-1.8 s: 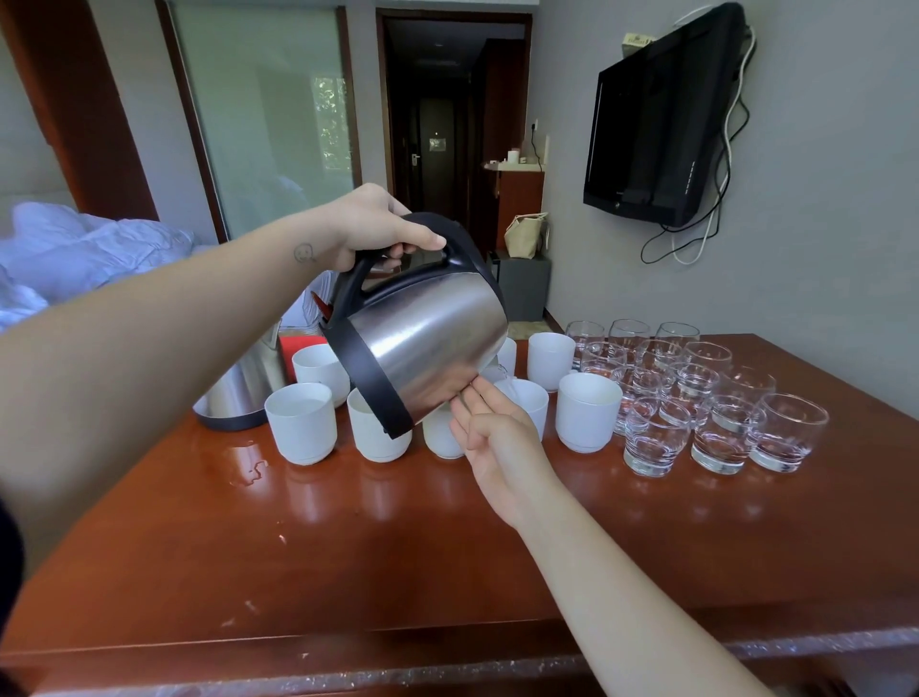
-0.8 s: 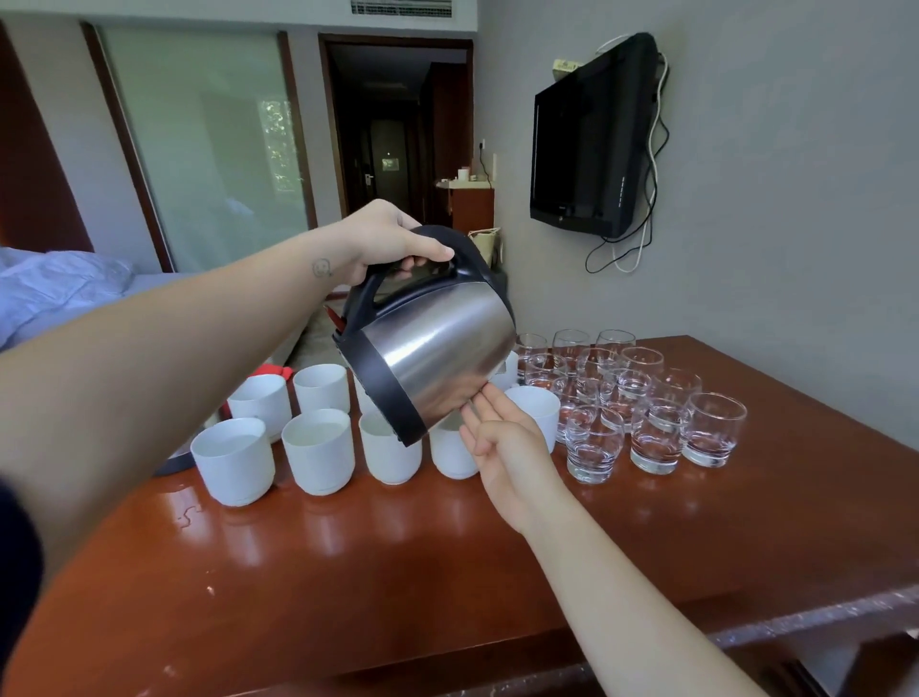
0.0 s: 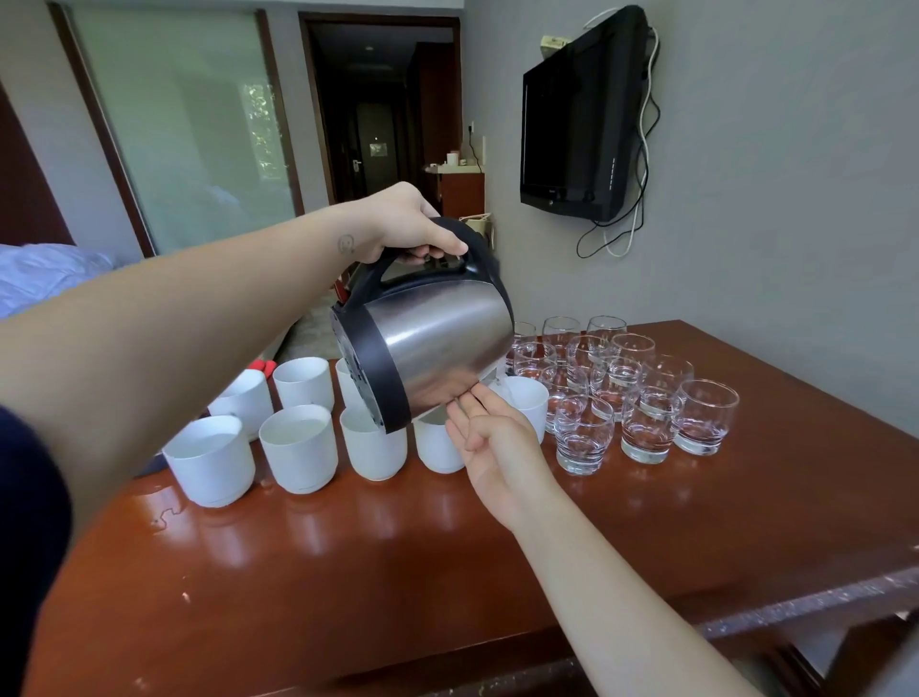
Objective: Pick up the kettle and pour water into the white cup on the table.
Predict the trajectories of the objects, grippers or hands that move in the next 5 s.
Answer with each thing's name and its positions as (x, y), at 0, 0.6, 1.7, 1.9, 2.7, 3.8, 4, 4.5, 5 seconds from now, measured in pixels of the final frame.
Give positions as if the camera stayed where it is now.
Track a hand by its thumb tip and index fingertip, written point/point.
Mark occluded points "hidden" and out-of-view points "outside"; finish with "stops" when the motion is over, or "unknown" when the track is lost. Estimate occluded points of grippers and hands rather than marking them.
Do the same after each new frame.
stainless steel kettle with black handle: (427, 331) (432, 328) (425, 322) (426, 322) (427, 323) (443, 316) stops
left hand: (462, 251)/(451, 256) (472, 249)/(458, 231) (468, 244)/(454, 225) (471, 243)/(455, 225) (472, 246)/(455, 224) (495, 244)/(485, 223) stops

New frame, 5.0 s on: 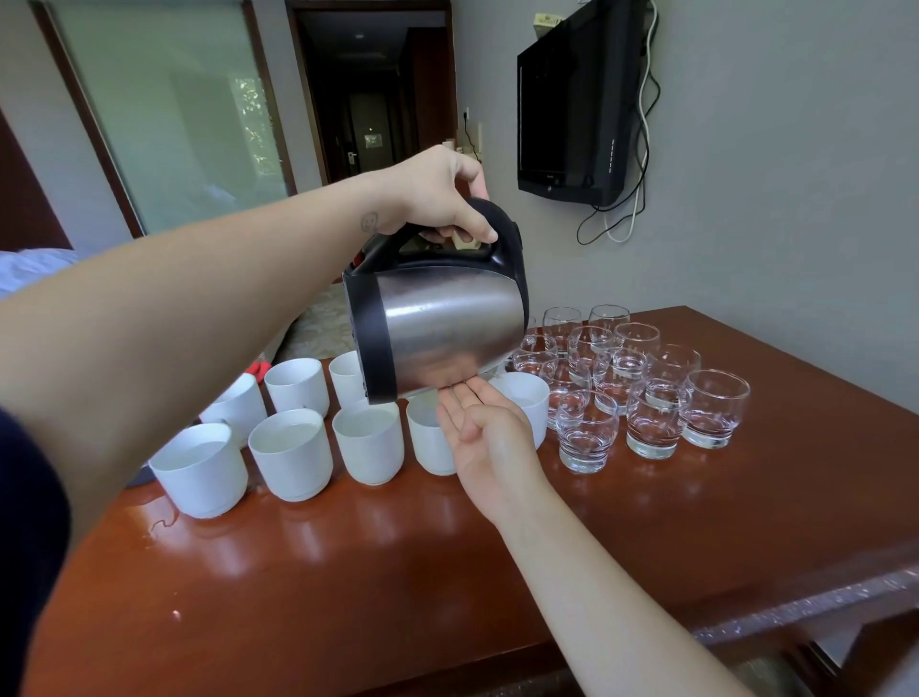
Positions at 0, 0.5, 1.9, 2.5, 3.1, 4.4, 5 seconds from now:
stainless steel kettle with black handle: (438, 312) (439, 311) (406, 325) (278, 271) (85, 179) (26, 307) (75, 289)
left hand: (493, 237)/(480, 216) (495, 238)/(485, 217) (398, 238)/(369, 223) (190, 200)/(168, 199) outside (15, 230)/(2, 221) (62, 206)/(44, 221)
right hand: (460, 446)/(465, 379) (460, 442)/(463, 379) (483, 443)/(477, 364) (391, 346)/(369, 278) (248, 269)/(203, 207) (135, 383)/(121, 356) (194, 355)/(149, 325)

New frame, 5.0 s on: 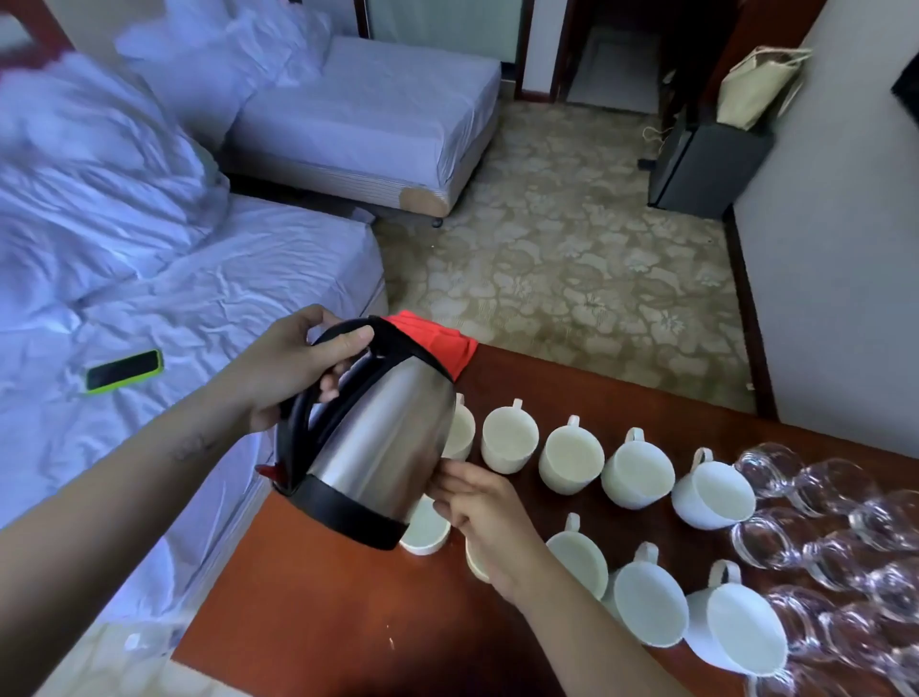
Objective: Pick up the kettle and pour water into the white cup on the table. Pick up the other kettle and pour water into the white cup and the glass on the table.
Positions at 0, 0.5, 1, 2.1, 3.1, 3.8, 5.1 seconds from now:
stainless steel kettle with black handle: (373, 435) (385, 418) (339, 463) (129, 287) (375, 145) (427, 219) (442, 285)
left hand: (372, 328)/(354, 338) (382, 313)/(367, 322) (275, 378)/(260, 386) (86, 157)/(74, 168) (389, 61)/(370, 50) (455, 147)/(466, 154) (466, 271)/(484, 278)
right hand: (456, 525)/(421, 462) (471, 511)/(434, 456) (446, 529)/(420, 483) (169, 443)/(209, 352) (341, 244)/(410, 214) (375, 287)/(429, 281) (405, 328)/(401, 313)

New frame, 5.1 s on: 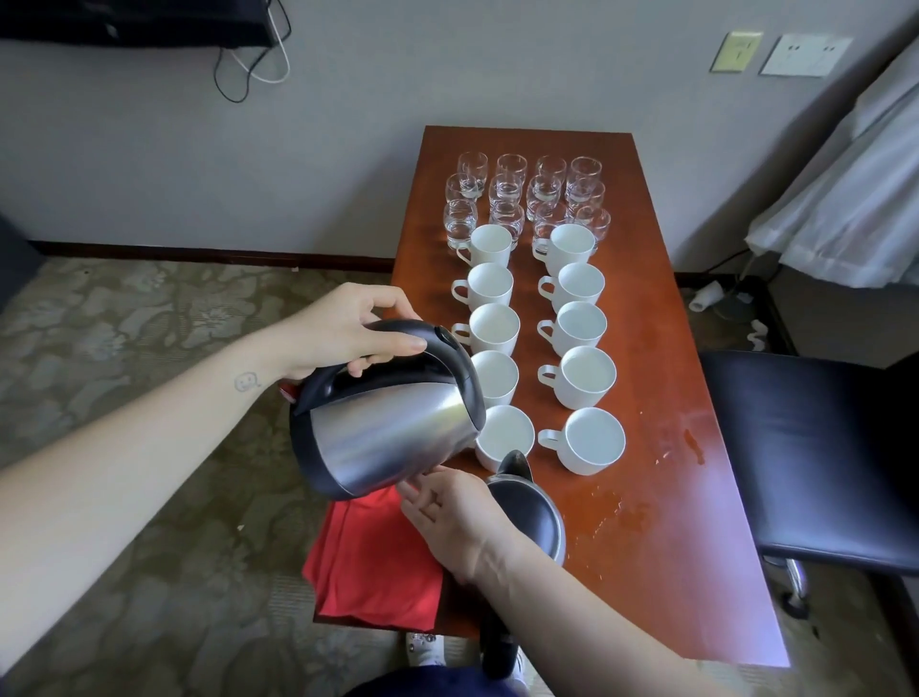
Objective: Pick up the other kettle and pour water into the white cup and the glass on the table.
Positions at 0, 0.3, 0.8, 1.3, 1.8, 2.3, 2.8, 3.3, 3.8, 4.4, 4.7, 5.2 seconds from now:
stainless steel kettle with black handle: (391, 417) (391, 416) (430, 391) (450, 375) (460, 371) (457, 365) (457, 363) (453, 359) (452, 356) (457, 358) (436, 355) (420, 338)
left hand: (427, 346)/(413, 340) (436, 348)/(425, 339) (492, 324)/(479, 317) (533, 313)/(515, 310) (555, 322)/(536, 315) (555, 314)/(535, 308) (555, 311)/(537, 305) (553, 310)/(533, 303) (555, 308)/(535, 302) (553, 310)/(536, 303) (502, 279)/(485, 274) (325, 237)/(346, 277)
right hand: (417, 491)/(410, 491) (402, 498)/(417, 499) (434, 476)/(431, 454) (437, 469)/(427, 437) (446, 453)/(443, 446) (442, 474)/(425, 423) (443, 472)/(424, 415) (442, 474)/(421, 412) (439, 469)/(416, 409) (450, 464)/(429, 412) (455, 455)/(439, 407) (503, 390)/(497, 327)

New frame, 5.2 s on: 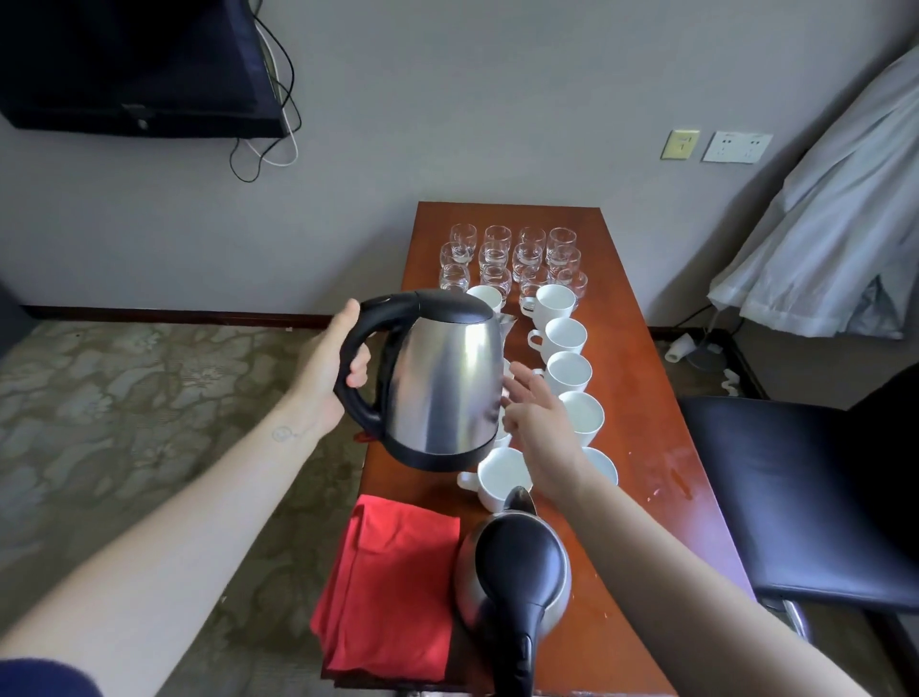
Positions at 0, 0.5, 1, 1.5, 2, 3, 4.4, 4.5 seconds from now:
stainless steel kettle with black handle: (435, 381) (482, 392) (599, 442) (689, 555) (649, 589) (640, 582) stops
left hand: (355, 298)/(370, 331) (392, 322)/(416, 341) (525, 406)/(540, 446) (706, 612)/(707, 635) (703, 690)/(685, 644) (696, 683)/(650, 656) (455, 535)/(498, 519) (456, 534)/(505, 513)
right hand: (508, 425)/(499, 371) (563, 414)/(531, 371) (687, 430)/(653, 401) (738, 471)/(704, 489) (671, 523)/(658, 524) (691, 526)/(666, 513) (510, 621)/(536, 679) (480, 653)/(502, 691)

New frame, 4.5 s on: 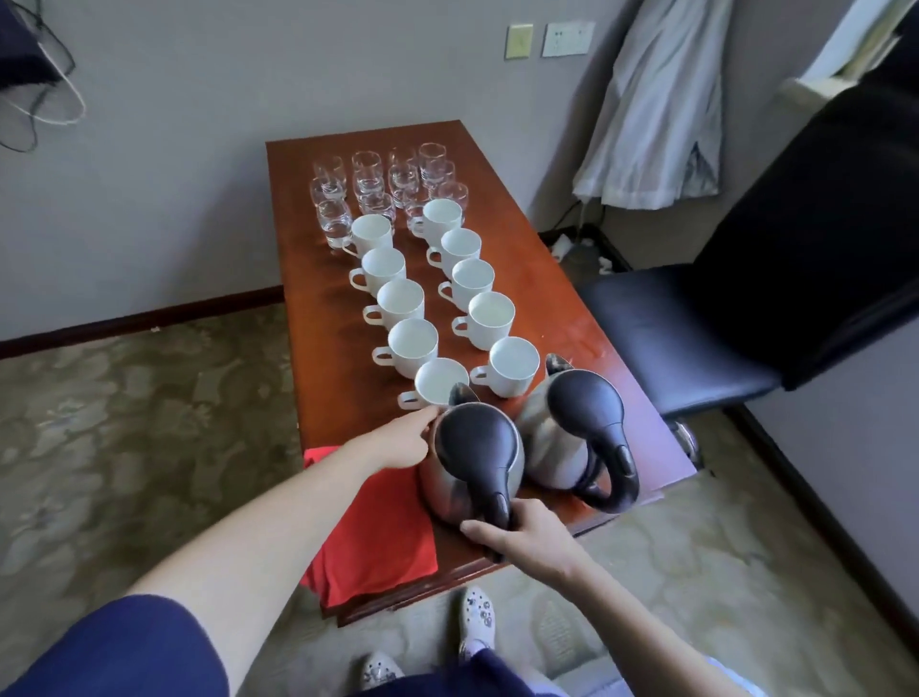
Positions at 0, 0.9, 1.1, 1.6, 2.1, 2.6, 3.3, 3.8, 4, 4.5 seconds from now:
stainless steel kettle with black handle: (471, 464) (467, 432) (447, 443) (409, 497) (379, 496) (371, 461) (398, 449) stops
left hand: (414, 443)/(452, 412) (397, 425)/(444, 381) (380, 432)/(428, 397) (335, 484)/(393, 447) (317, 469)/(375, 449) (334, 438)/(386, 417) (370, 428)/(407, 411) (366, 425)/(398, 408) stops
right hand: (465, 523)/(491, 546) (497, 476)/(499, 486) (465, 474)/(468, 491) (419, 507)/(418, 561) (383, 492)/(371, 533) (369, 448)/(340, 472) (405, 421)/(388, 442) (404, 416)/(388, 433) (403, 416)/(385, 433) (400, 417)/(381, 438)

